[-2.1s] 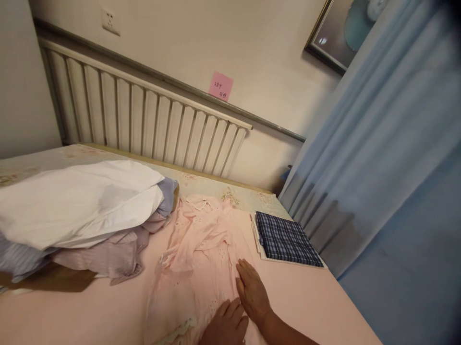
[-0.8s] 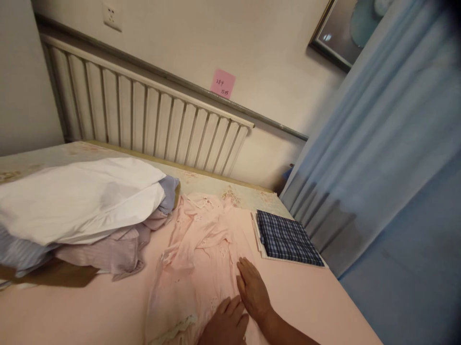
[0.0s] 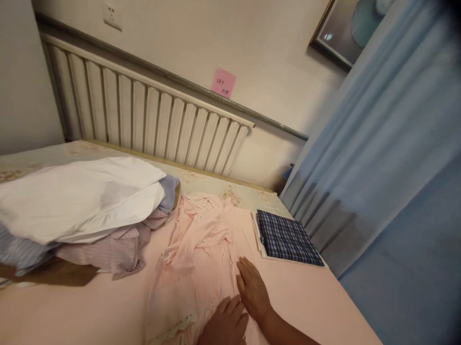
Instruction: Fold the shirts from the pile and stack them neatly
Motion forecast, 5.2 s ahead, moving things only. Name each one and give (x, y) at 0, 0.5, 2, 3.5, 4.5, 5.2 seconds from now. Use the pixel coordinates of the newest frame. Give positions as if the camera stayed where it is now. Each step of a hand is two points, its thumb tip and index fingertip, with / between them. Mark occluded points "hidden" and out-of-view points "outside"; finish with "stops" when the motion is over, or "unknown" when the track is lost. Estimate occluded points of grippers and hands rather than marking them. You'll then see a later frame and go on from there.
left hand: (248, 343)/(248, 317) (248, 344)/(249, 317) (247, 343)/(249, 317) (248, 344)/(248, 318) (211, 302)/(215, 289) (178, 292)/(186, 288)

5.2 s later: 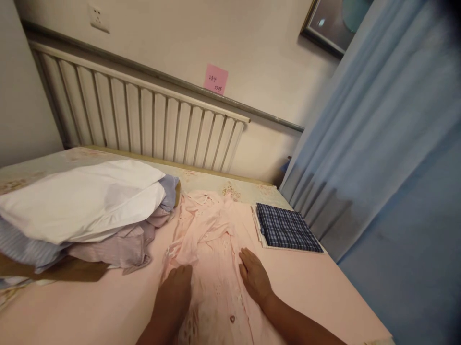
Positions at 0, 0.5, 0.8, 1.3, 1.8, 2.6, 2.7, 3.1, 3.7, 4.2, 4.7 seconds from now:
pink button-up shirt: (209, 261) (206, 260) (206, 260) (206, 260) (207, 255) (217, 259) (217, 259) (218, 258) (215, 258) (212, 257) (215, 264)
left hand: (184, 282)/(191, 278) (155, 239)/(161, 229) (158, 238)/(164, 227) (167, 238)/(171, 229) (222, 272)/(228, 258) (223, 286)/(227, 281) (223, 285)/(226, 281) (221, 282)/(225, 278) (225, 281)/(225, 278) (214, 274)/(216, 275) (191, 272)/(195, 264)
right hand: (243, 264)/(238, 253) (244, 264)/(238, 253) (244, 264)/(239, 253) (243, 265)/(239, 254) (238, 255)/(223, 265) (267, 286)/(263, 285) (268, 290)/(264, 288) (276, 305)/(266, 290) (266, 311)/(259, 298) (257, 294)/(255, 271) (241, 302)/(237, 278)

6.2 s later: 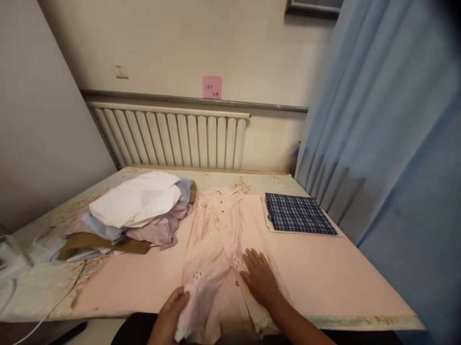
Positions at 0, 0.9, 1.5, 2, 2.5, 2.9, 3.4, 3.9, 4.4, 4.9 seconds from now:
left hand: (193, 293)/(193, 289) (205, 259)/(204, 266) unknown
right hand: (246, 272)/(243, 256) (214, 275)/(204, 251) (233, 170)/(232, 173) (245, 167)/(244, 168) (245, 172)/(244, 174) (246, 171)/(245, 173) (245, 170)/(244, 171) (251, 156)/(250, 154) (252, 171)/(251, 172) (242, 248)/(235, 241)

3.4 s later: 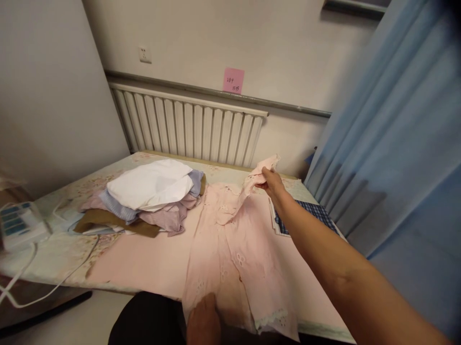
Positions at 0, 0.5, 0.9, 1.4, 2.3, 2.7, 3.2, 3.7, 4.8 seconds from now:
pink button-up shirt: (230, 246) (234, 245) (237, 245) (235, 241) (234, 234) (233, 236) (233, 239) stops
left hand: (207, 311)/(213, 298) (229, 299)/(237, 291) (241, 300)/(246, 298) (202, 241)/(206, 240) (202, 229)/(205, 231) (201, 230)/(202, 230) (199, 236)/(202, 229) stops
right hand: (261, 168)/(260, 169) (270, 155)/(269, 153) (268, 170)/(267, 171) (249, 245)/(243, 237) unknown

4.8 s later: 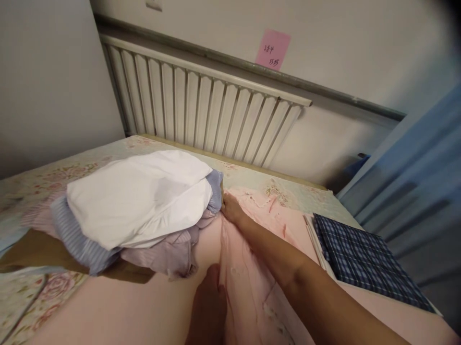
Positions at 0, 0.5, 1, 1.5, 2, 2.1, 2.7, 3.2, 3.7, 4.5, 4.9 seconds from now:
pink button-up shirt: (262, 274) (264, 271) (265, 282) (264, 287) (264, 287) (264, 287) (264, 287) (266, 288) (270, 291) (286, 305) outside
left hand: (218, 288)/(223, 268) (218, 287)/(221, 267) (218, 285)/(219, 266) (219, 285)/(219, 270) (230, 325)/(225, 320) outside/(226, 334) outside/(251, 341) outside/(264, 326) stops
right hand: (220, 203)/(219, 194) (218, 256)/(220, 237) (223, 270)/(224, 247) outside/(235, 304) outside outside outside outside outside/(301, 334) (370, 258)/(354, 256) outside

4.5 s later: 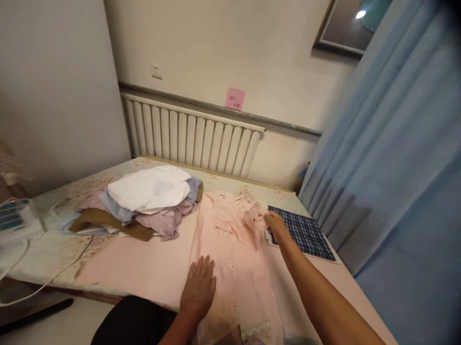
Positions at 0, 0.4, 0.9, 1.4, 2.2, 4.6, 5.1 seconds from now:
pink button-up shirt: (232, 255) (232, 256) (231, 257) (229, 256) (229, 256) (246, 226) (250, 224)
left hand: (212, 277)/(214, 262) (212, 277)/(214, 262) (213, 276)/(214, 262) (214, 276)/(214, 262) (206, 292)/(206, 275) unknown
right hand: (264, 215)/(260, 217) (247, 255)/(239, 260) (238, 291)/(233, 295) (222, 275)/(220, 258) (240, 302)/(236, 280) (281, 300)/(277, 293) (281, 299)/(278, 294)

